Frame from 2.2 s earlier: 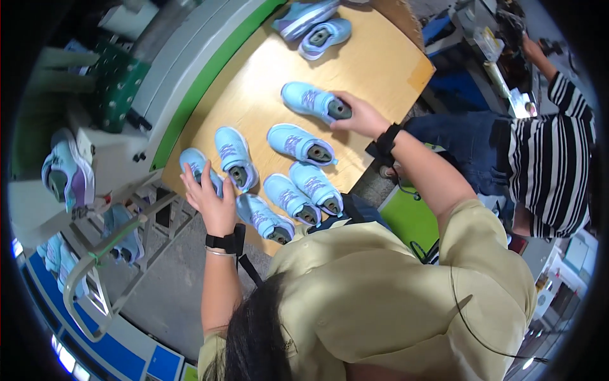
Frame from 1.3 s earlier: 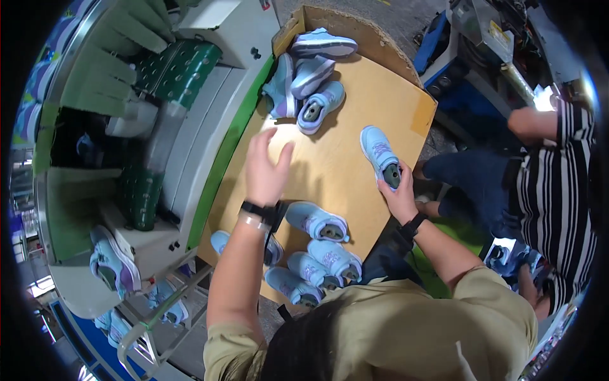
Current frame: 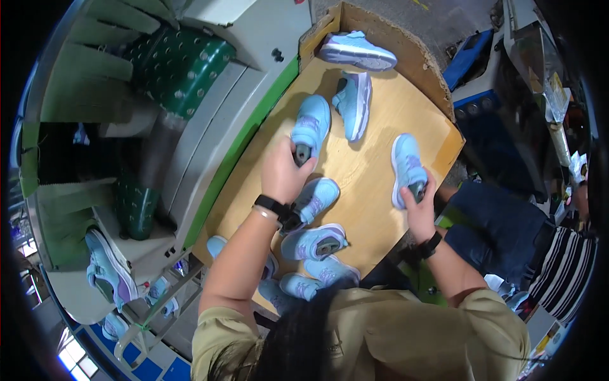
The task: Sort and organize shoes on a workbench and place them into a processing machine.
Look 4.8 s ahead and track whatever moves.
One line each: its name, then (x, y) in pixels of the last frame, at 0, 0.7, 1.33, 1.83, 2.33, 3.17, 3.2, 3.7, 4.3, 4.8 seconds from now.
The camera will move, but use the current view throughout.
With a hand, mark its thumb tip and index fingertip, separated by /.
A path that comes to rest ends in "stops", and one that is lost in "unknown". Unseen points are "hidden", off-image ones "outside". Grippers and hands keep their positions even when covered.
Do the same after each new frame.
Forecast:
light blue sneaker: (409, 171) (378, 190) (380, 213) (378, 218) (370, 213) (358, 208) (358, 208) (363, 206) (364, 200) (369, 239)
light blue sneaker: (358, 52) (358, 52) (358, 52) (358, 52) (358, 52) (405, 182) (406, 188) (409, 196) (395, 178) (392, 215)
light blue sneaker: (310, 129) (279, 156) (169, 361) hidden (29, 253) hidden hidden hidden hidden (33, 261)
left hand: (315, 163)/(292, 147) (276, 163)/(254, 140) (186, 364)/(148, 330) unknown
right hand: (402, 190)/(420, 169) (384, 211)/(393, 183) (386, 226)/(397, 202) (381, 232)/(393, 208) (371, 230)/(385, 205) (425, 173)/(423, 154) (424, 180)/(420, 160) (431, 205)/(436, 188) (369, 215)/(386, 190) (382, 251)/(392, 233)

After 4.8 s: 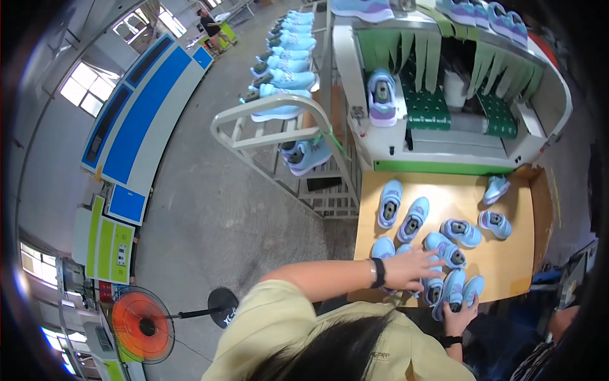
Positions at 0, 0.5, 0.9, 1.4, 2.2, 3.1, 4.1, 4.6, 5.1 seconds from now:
light blue sneaker: (453, 291) (468, 309) (468, 314) (446, 283) (444, 199) stops
light blue sneaker: (473, 291) (482, 318) (485, 318) (460, 293) (466, 205) hidden hidden (460, 206) (460, 206)
light blue sneaker: (278, 101) (278, 101) (294, 105) (291, 110) (182, 119) (410, 205) (435, 88) stops
light blue sneaker: (284, 82) (284, 82) (300, 82) (297, 83) hidden (438, 221) (497, 94) stops
light blue sneaker: (297, 150) (297, 150) (297, 150) (297, 150) (297, 150) (297, 150) (303, 143) (305, 141) (303, 191)
light blue sneaker: (310, 157) (310, 157) (310, 157) (310, 157) (310, 157) (310, 157) (310, 157) (312, 158) (331, 193)
left hand: (419, 288)/(440, 273) (255, 93)/(257, 82) (273, 118)/(287, 91) (273, 122)/(286, 94) (138, 181)/(149, 158) (396, 200)/(418, 205) (439, 139)/(450, 145) (298, 151)/(286, 136) (306, 219)/(292, 188)
right hand: (448, 307)/(463, 301) (469, 317)/(481, 321) (467, 326)/(487, 327) (438, 303)/(471, 294) (444, 200)/(460, 202) (452, 233)/(436, 217) (460, 150)/(470, 131) (304, 172)/(329, 155) (329, 209)/(350, 186)

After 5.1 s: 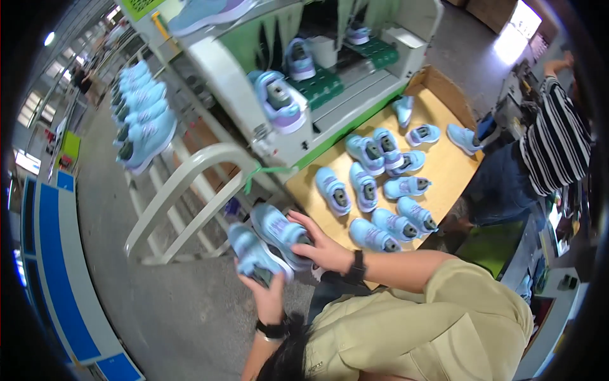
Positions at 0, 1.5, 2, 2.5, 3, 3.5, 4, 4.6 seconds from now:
light blue sneaker: (257, 255) (289, 82) (289, 82) hidden hidden hidden hidden hidden
light blue sneaker: (283, 234) (359, 40) (359, 40) hidden hidden hidden hidden hidden
light blue sneaker: (145, 122) (145, 122) (145, 122) (145, 122) (159, 113) (74, 171) (146, 355) (285, 336)
light blue sneaker: (148, 141) (148, 141) (148, 141) (148, 141) (155, 148) (73, 186) (198, 380) (357, 356)
left hand: (281, 274)/(240, 258) (274, 301)/(270, 285) (112, 148)/(111, 135) (146, 115)/(152, 100) (178, 113)/(193, 97) (104, 161)/(110, 124) (154, 327)/(161, 322) (288, 319)/(307, 294)
right hand: (294, 249)/(291, 213) (318, 255)/(308, 244) (209, 296)/(203, 285) (175, 276)/(175, 265) (146, 132)/(162, 121) (95, 192)/(87, 172) (176, 362)/outside (353, 366)/(371, 363)

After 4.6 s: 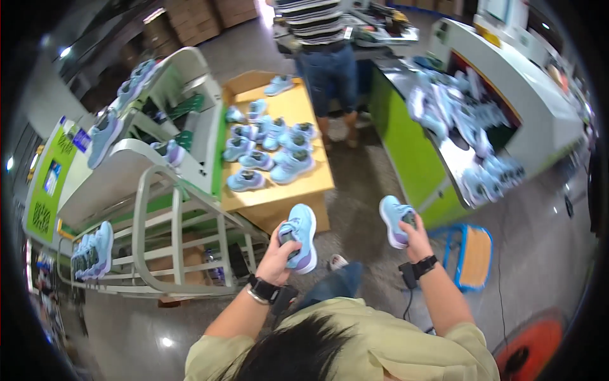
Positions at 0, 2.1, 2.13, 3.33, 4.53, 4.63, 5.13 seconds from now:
light blue sneaker: (298, 238) (434, 96) (434, 96) (439, 96) (429, 100) stops
light blue sneaker: (397, 221) (455, 110) (455, 110) (455, 110) (455, 110) (455, 110) (448, 118)
light blue sneaker: hidden (428, 112) (428, 112) (523, 61) stops
light blue sneaker: hidden (476, 139) (476, 139) (476, 139) (503, 58) (513, 50) (512, 53)
left hand: (299, 243)/(290, 222) (397, 120)/(391, 131) (396, 119)/(390, 131) (422, 106)/(417, 106) (407, 105)/(410, 113) (408, 106)/(412, 113) (412, 109)/(413, 115)
right hand: (401, 223)/(409, 209) (435, 144)/(448, 137) (435, 136)/(447, 128) (527, 71)/(531, 67) (508, 67)/(508, 57) (512, 57)/(511, 49) (447, 127)/(456, 120)

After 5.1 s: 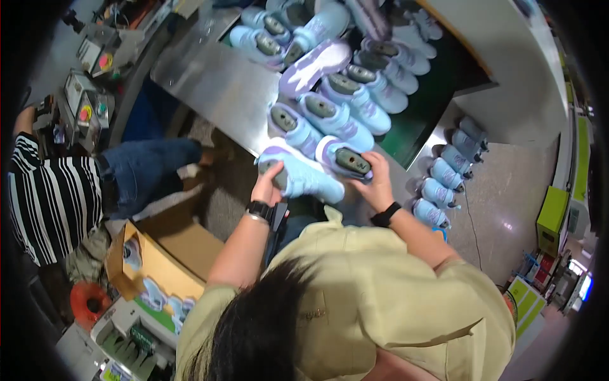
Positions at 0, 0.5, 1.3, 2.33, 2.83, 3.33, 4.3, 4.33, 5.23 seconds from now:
light blue sneaker: (300, 173) (296, 185) (285, 194) (337, 182) (348, 185) (534, 114) hidden hidden hidden
light blue sneaker: (344, 159) (549, 60) (544, 37) stops
light blue sneaker: hidden hidden hidden hidden hidden hidden (259, 217) (259, 217) (278, 216)
left hand: (274, 161)/(280, 156) (267, 168)/(275, 162) (258, 186)/(268, 182) (326, 194)/(319, 148) (338, 159)/(315, 145) (304, 217)/(307, 208) (299, 270)/(294, 267) (301, 273)/(295, 270) (310, 280)/(296, 276)

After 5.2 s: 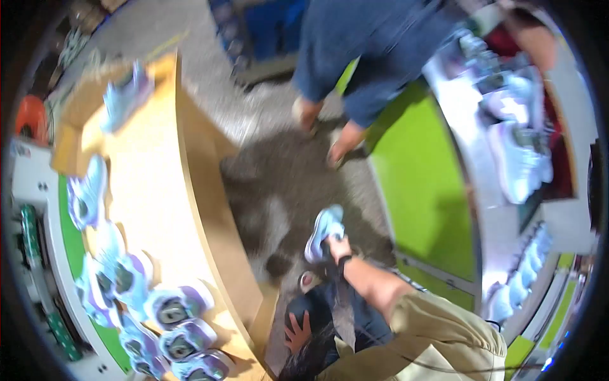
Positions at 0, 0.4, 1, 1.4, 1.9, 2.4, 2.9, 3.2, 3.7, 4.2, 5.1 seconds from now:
light blue sneaker: (100, 182) (100, 182) (100, 182) (100, 182) (100, 182) (100, 182) (104, 187) (96, 196) outside hidden hidden
light blue sneaker: (127, 96) (127, 96) (127, 96) (127, 96) (127, 96) (127, 96) (129, 97) (125, 149) (57, 229) (57, 229) (104, 247)
light blue sneaker: (325, 233) (479, 270) hidden hidden hidden hidden hidden hidden hidden hidden hidden
left hand: (319, 331)/(304, 316) (345, 307)/(339, 300) (376, 213)/(368, 209) (395, 231)/(382, 223) (296, 348)/(285, 333) (161, 355)/(154, 340) (122, 197)/(103, 186) (114, 186)/(98, 193) outside unknown
right hand: (328, 235)/(338, 235) (502, 292)/(509, 256) unknown

